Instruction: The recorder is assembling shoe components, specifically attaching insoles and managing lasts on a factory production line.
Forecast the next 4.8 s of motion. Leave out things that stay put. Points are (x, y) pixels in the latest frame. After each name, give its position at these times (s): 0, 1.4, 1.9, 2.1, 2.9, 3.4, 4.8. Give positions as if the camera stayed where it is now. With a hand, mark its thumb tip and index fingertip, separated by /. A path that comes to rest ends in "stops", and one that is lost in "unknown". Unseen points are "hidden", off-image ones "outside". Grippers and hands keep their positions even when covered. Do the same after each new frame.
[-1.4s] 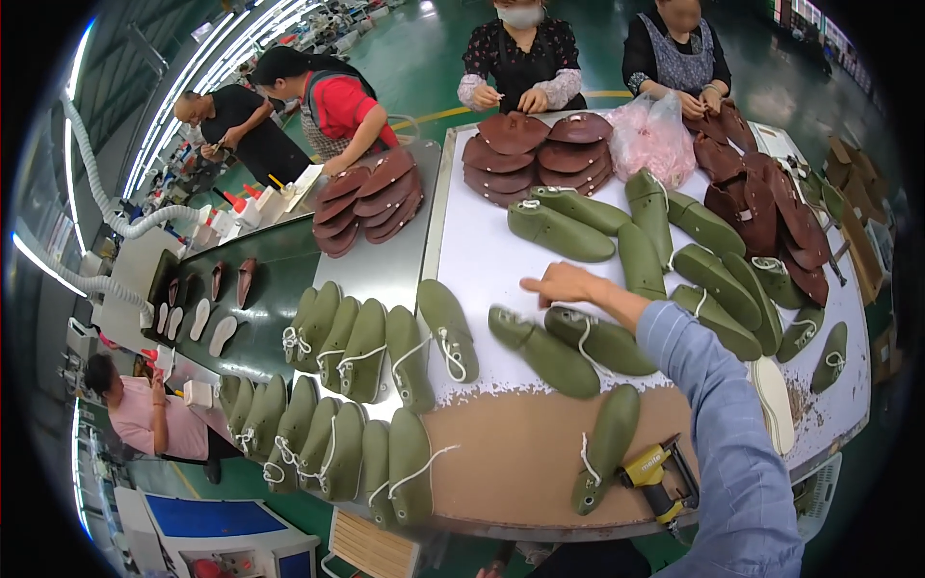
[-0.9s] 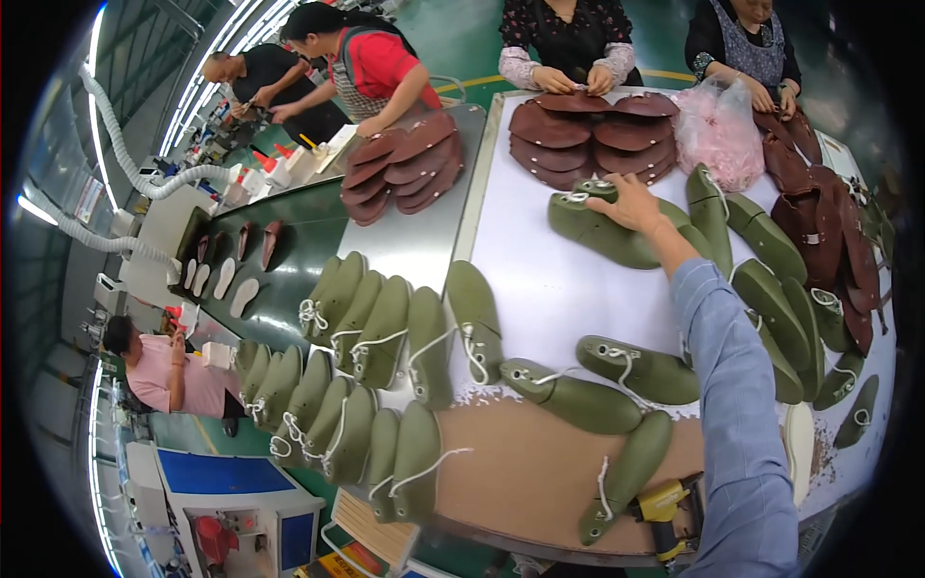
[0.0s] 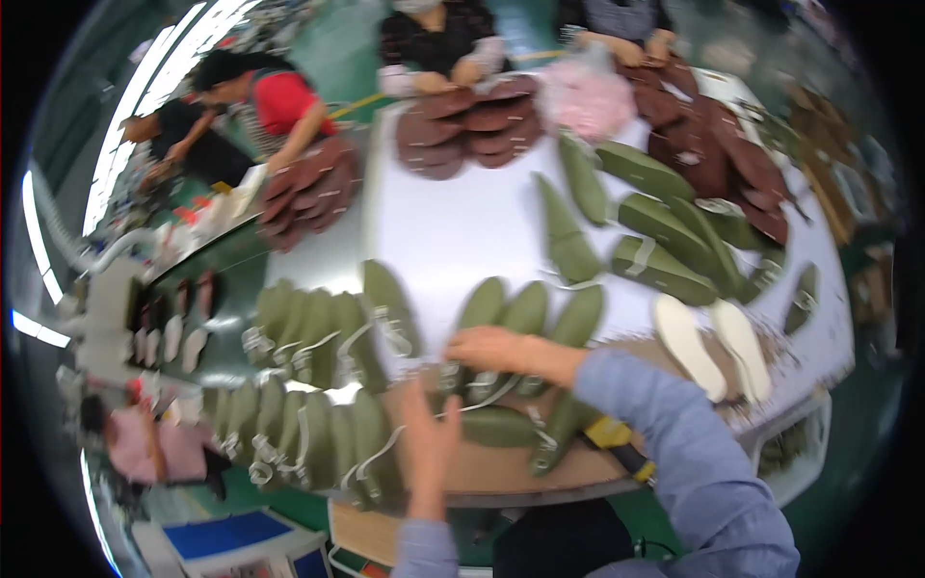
green shoe last: (474, 327) (396, 543) outside outside outside (443, 575) (441, 576)
yellow and black staple gun: (619, 441) (619, 441) (619, 441) (619, 441) (619, 441) (615, 414) outside
white insole: (689, 347) (390, 525) (422, 566) (423, 576) outside (439, 572) (435, 573)
left hand: (455, 402)/(414, 376) (431, 575)/(409, 542) (401, 566)/(391, 552) outside/(394, 565) (464, 558)/(430, 539) (474, 556)/(447, 538) (476, 555)/(449, 539)
right hand: (464, 365)/(446, 360) outside/(425, 526) (486, 549)/(449, 535) (485, 551)/(444, 541) (471, 550)/(442, 542) (624, 437)/(640, 407) outside/(501, 559)

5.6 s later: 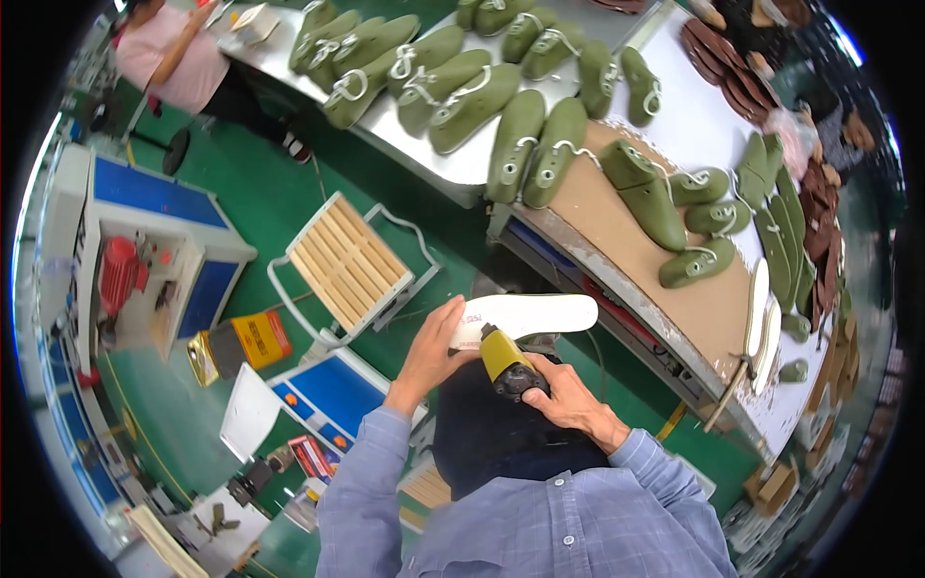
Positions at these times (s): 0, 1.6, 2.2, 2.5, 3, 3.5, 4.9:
green shoe last: (529, 332) (550, 250) (579, 166) (597, 160) (595, 175) stops
green shoe last: (643, 194) (643, 194) (637, 203) (660, 243) (654, 254) (650, 250) (589, 270)
green shoe last: (697, 263) (694, 261) (722, 266) stops
yellow and black staple gun: (509, 363) (722, 328) stops
white insole: (523, 316) (561, 238) hidden hidden hidden hidden hidden
white insole: (767, 342) (767, 342) (767, 342) (767, 342) (761, 338) (753, 343) (621, 267)
left hand: (474, 353)/(465, 303) (562, 229)/(533, 192) (566, 201)/(566, 143) (582, 196)/(589, 155) (628, 276)/(643, 241) (625, 270)/(634, 233) (574, 316)/(555, 266)
right hand: (518, 396)/(519, 354) (673, 257)/(700, 269) (613, 181)/(634, 168) (635, 240)/(644, 216) (744, 362)/(756, 367) (736, 376)/(745, 379) (581, 335)/(614, 289)

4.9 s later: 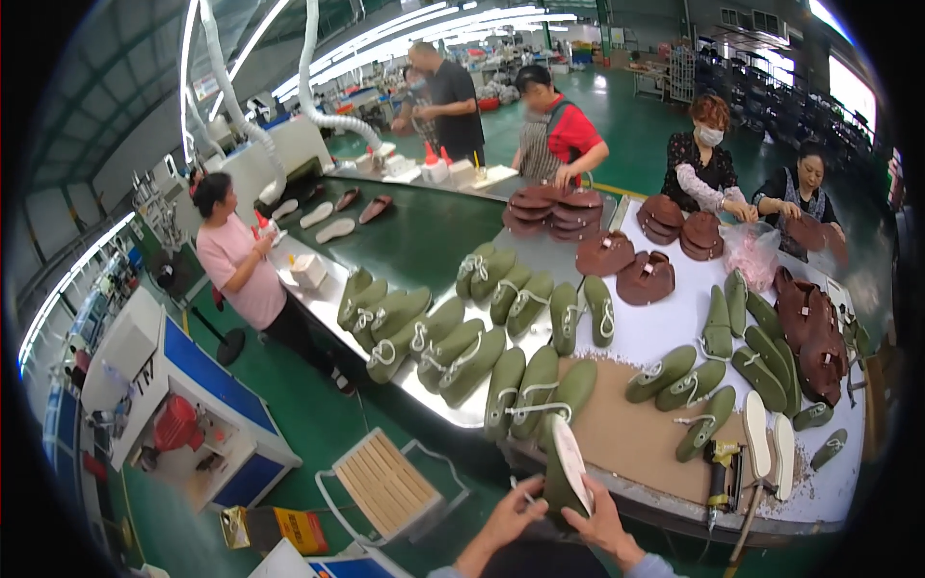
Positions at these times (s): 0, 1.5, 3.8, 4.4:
green shoe last: (558, 470) (490, 521) (530, 527) (529, 526)
yellow and black staple gun: (721, 473) (721, 473) (495, 548) (507, 547)
white insole: (572, 462) (506, 508) stops
left hand: (545, 503)/(533, 472) (528, 528)/(530, 492) (487, 537)/(475, 498) (490, 538)/(470, 495)
right hand: (559, 517)/(582, 479) (660, 496)/(677, 483) (505, 569)/(509, 542) (515, 568)/(525, 543)

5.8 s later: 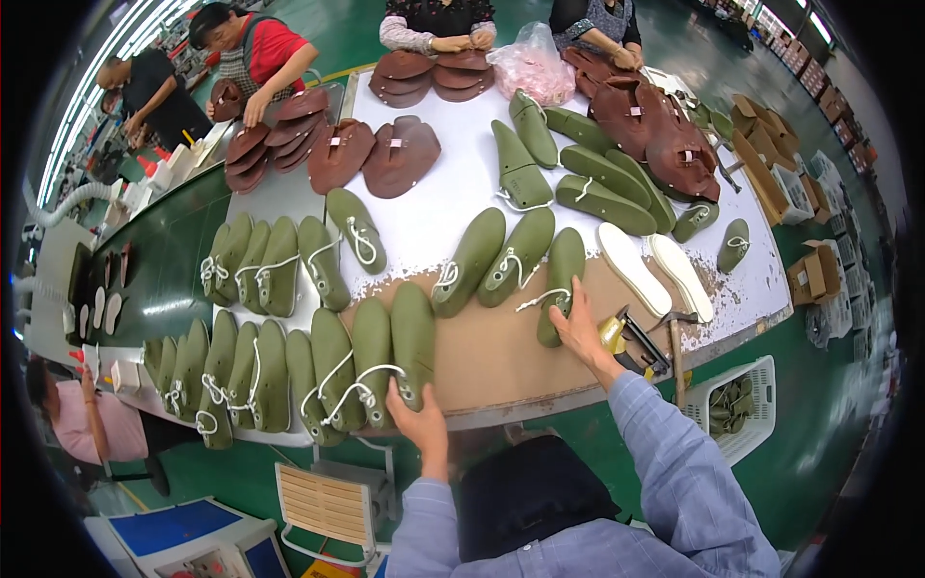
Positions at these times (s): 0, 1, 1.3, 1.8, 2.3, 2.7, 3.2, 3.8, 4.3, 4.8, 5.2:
green shoe last: (561, 285) (581, 261) stops
green shoe last: (520, 168) (520, 168) (510, 157) (499, 180) stops
green shoe last: (580, 129) (580, 129) (580, 129) (580, 129) (574, 134) (564, 141) (586, 157) (485, 361) (491, 354) (477, 348) (474, 372)
left hand: (426, 389)/(393, 379) (538, 350)/(514, 312) (490, 389)/(466, 366) (472, 413)/(455, 394) (461, 403)/(444, 385) (472, 382)/(455, 369) (481, 269)/(412, 239) (493, 415)/(448, 386) (493, 370)/(469, 339) (497, 385)/(459, 359) (467, 397)/(430, 368)
right hand: (552, 308)/(577, 278) (530, 218)/(553, 186) (496, 206)/(525, 173) (600, 203)/(607, 201) (537, 137)/(549, 125) (562, 157)/(582, 140) (578, 200)/(572, 152) (495, 385)/(468, 364) (521, 395)/(531, 361) (643, 309)/(656, 293) (644, 318)/(657, 298)

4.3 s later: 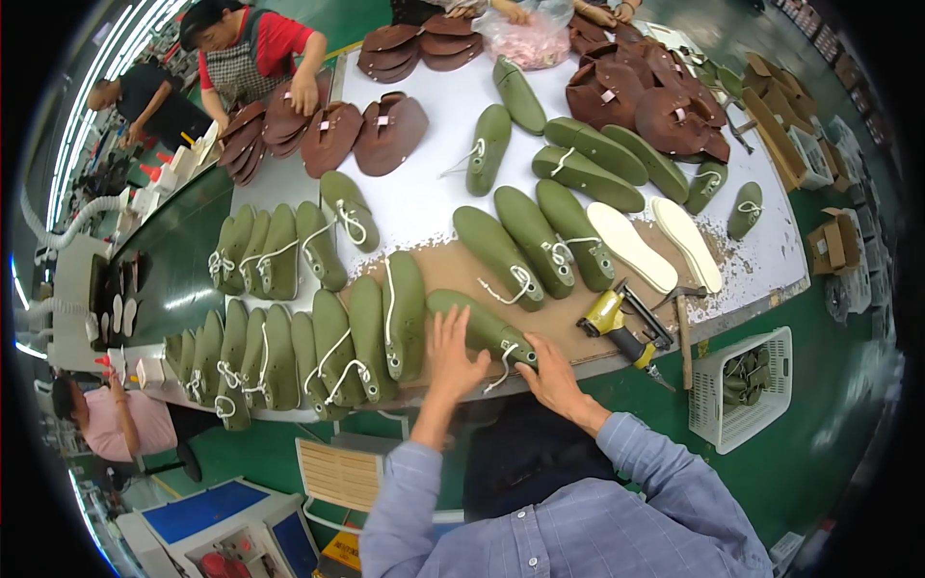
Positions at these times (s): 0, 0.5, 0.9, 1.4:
green shoe last: (481, 328) (473, 321) (469, 345) (473, 356)
white insole: (632, 246) (624, 244) (625, 247) (552, 289)
left hand: (487, 344)/(463, 312) (494, 357)/(456, 332) (463, 370)/(428, 342) (455, 390)/(437, 359)
right hand: (517, 368)/(526, 334) (646, 279)/(660, 261) (648, 288)/(662, 266) (558, 351)/(562, 318)

